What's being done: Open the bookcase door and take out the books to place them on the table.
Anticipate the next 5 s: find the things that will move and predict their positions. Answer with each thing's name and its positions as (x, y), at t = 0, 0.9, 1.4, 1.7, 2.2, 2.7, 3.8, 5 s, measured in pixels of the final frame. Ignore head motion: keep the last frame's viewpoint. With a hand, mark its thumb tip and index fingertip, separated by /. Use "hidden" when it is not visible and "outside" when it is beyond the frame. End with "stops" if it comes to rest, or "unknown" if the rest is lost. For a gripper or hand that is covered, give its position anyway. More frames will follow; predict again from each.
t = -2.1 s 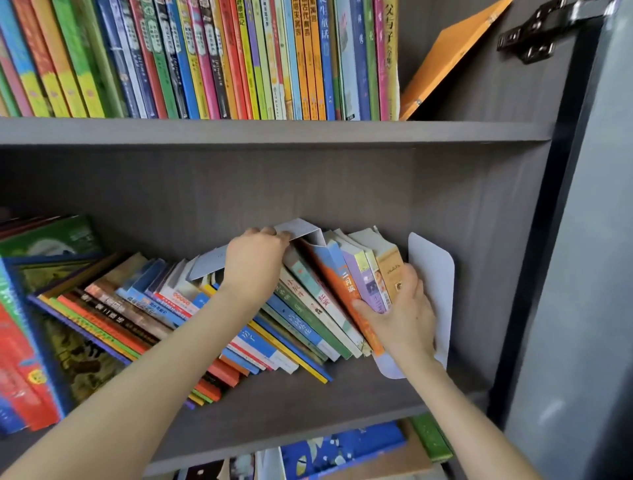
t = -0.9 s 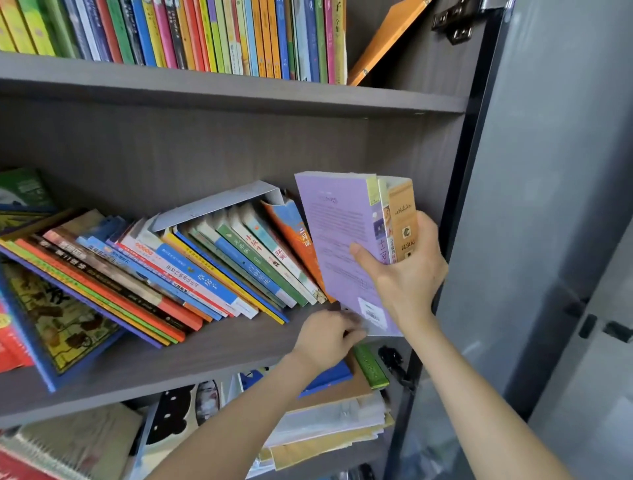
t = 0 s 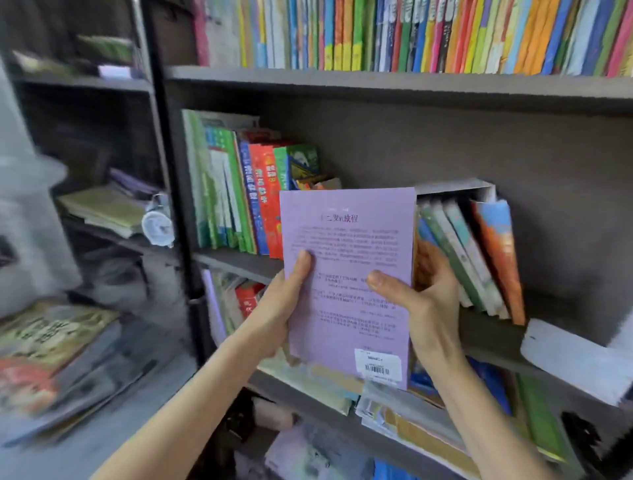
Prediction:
bunch of books with purple and tan covers: (351, 282) hidden outside outside (17, 313) outside hidden hidden
white metal bookend with speckled underside: (455, 187) (455, 187) (455, 187) (455, 187) (455, 187) (455, 187) (455, 187) (477, 145)

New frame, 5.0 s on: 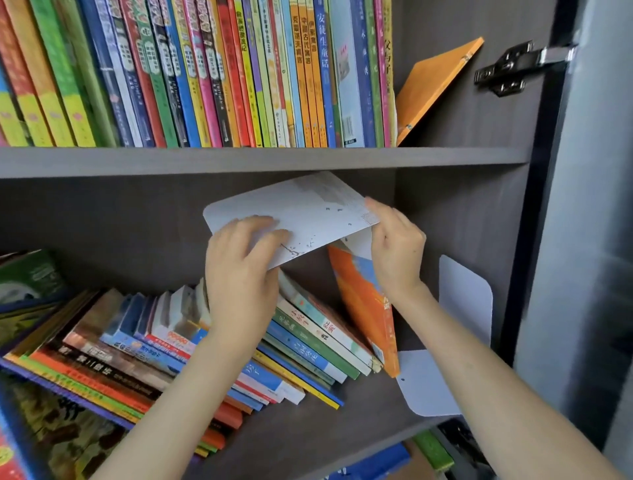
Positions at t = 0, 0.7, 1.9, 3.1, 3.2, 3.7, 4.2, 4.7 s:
white metal bookend with speckled underside: (292, 218) (238, 246) (452, 328) (443, 319) stops
bunch of books with green and orange covers: (336, 322) (336, 322) (336, 322) (317, 316) (318, 314) (335, 291) (400, 303) (402, 301)
bunch of books with white-green illustrated and yellow covers: (297, 361) (297, 361) (297, 361) (297, 361) (297, 361) (281, 334) (292, 308) (348, 316)
left hand: (257, 256)/(277, 225) (231, 276)/(241, 268) (311, 290)/(340, 278) (214, 307)/(201, 303) (223, 314)/(197, 319) (306, 327)/(264, 333) (325, 305)/(263, 274) (356, 304)/(304, 266)
right hand: (376, 211)/(365, 199) (337, 246)/(321, 230) (469, 357)/(472, 371) (333, 355)/(347, 306) (332, 349)/(352, 302) (328, 304)/(366, 290) (371, 304)/(417, 292) (370, 322)/(414, 293)

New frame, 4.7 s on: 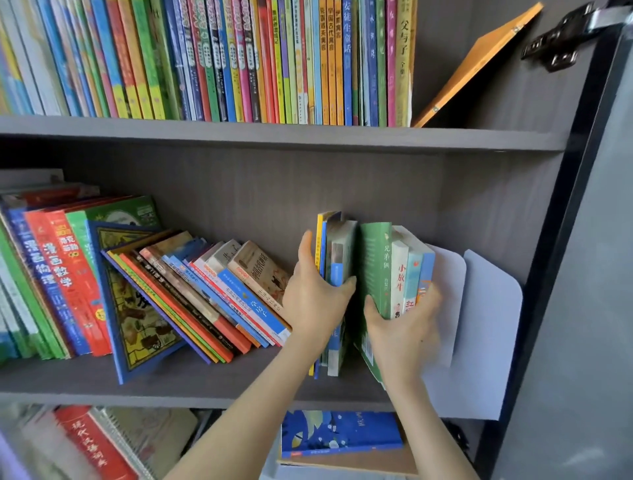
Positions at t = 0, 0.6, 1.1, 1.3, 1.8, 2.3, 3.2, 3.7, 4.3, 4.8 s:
bunch of books with green and orange covers: (394, 282) (372, 289) (187, 446) hidden hidden hidden outside outside hidden hidden
bunch of books with white-green illustrated and yellow covers: (334, 282) (283, 314) hidden hidden hidden hidden hidden hidden hidden hidden
left hand: (353, 276)/(311, 233) (285, 280)/(251, 263) outside unknown
right hand: (366, 297)/(419, 281) (354, 302)/(395, 286) (144, 478)/(233, 396) unknown

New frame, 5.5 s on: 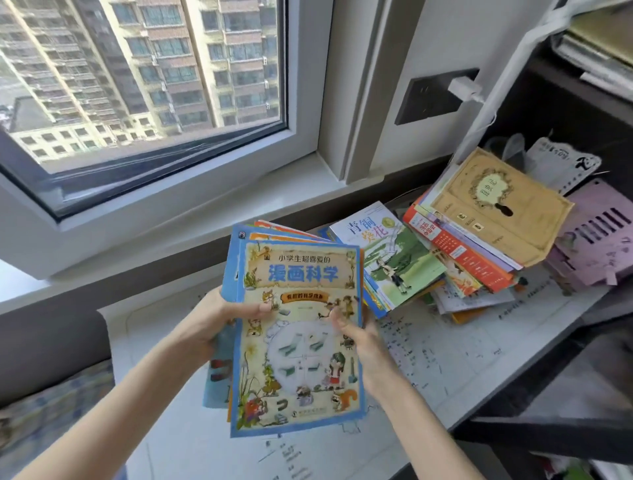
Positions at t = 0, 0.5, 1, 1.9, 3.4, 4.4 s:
stack of blue science comic books: (297, 332) (385, 255) (383, 245) (618, 466) stops
left hand: (274, 316)/(274, 295) (381, 246)/(367, 248) (362, 238)/(350, 253) unknown
right hand: (326, 307)/(341, 294) (408, 233)/(416, 223) (432, 255)/(428, 247) unknown

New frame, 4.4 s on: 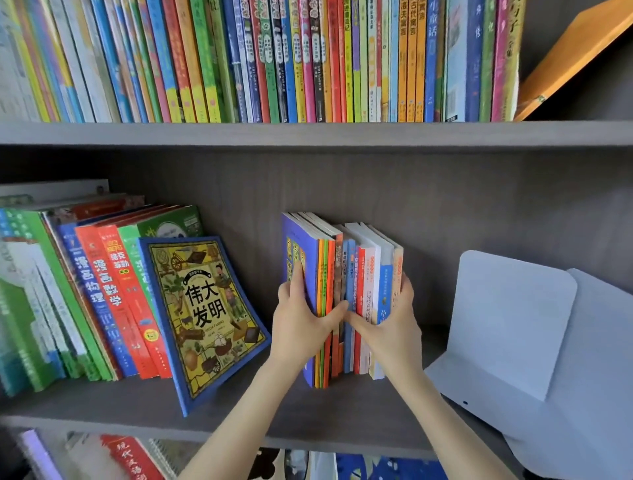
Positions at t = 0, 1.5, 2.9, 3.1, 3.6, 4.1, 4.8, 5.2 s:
bunch of thin books with cream-and-red cover: (315, 292) (270, 294) outside hidden hidden hidden outside hidden
bunch of books with blue-and-orange back cover: (372, 292) (348, 288) hidden hidden hidden hidden hidden hidden
left hand: (349, 301)/(306, 257) (285, 299)/(267, 281) unknown
right hand: (340, 308)/(391, 272) (329, 299)/(393, 264) unknown

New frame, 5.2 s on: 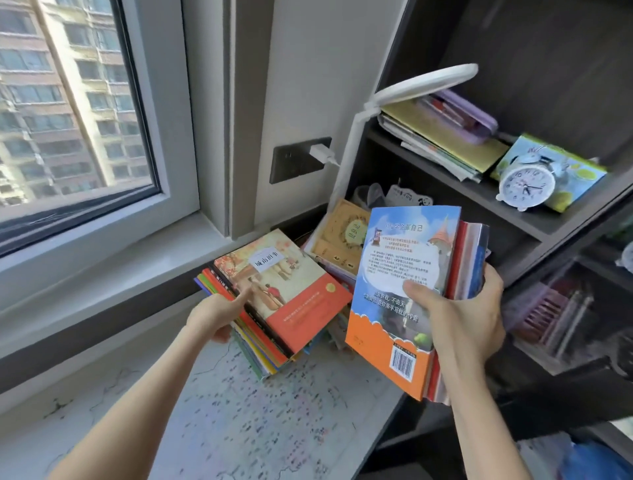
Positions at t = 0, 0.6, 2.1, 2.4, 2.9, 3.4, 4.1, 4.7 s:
bunch of books with blue-and-orange back cover: (413, 297) (287, 391) (357, 386) (361, 390) (367, 396) (367, 396) hidden hidden
left hand: (253, 285)/(232, 326) (247, 352)/(273, 385) (332, 395)/(339, 376) (335, 385)/(337, 373) (384, 408)/(393, 399) outside outside outside
right hand: (408, 281)/(473, 256) (308, 442)/(330, 349) (369, 425)/(362, 395) (376, 432)/(368, 398) (391, 479)/(380, 441) outside outside outside

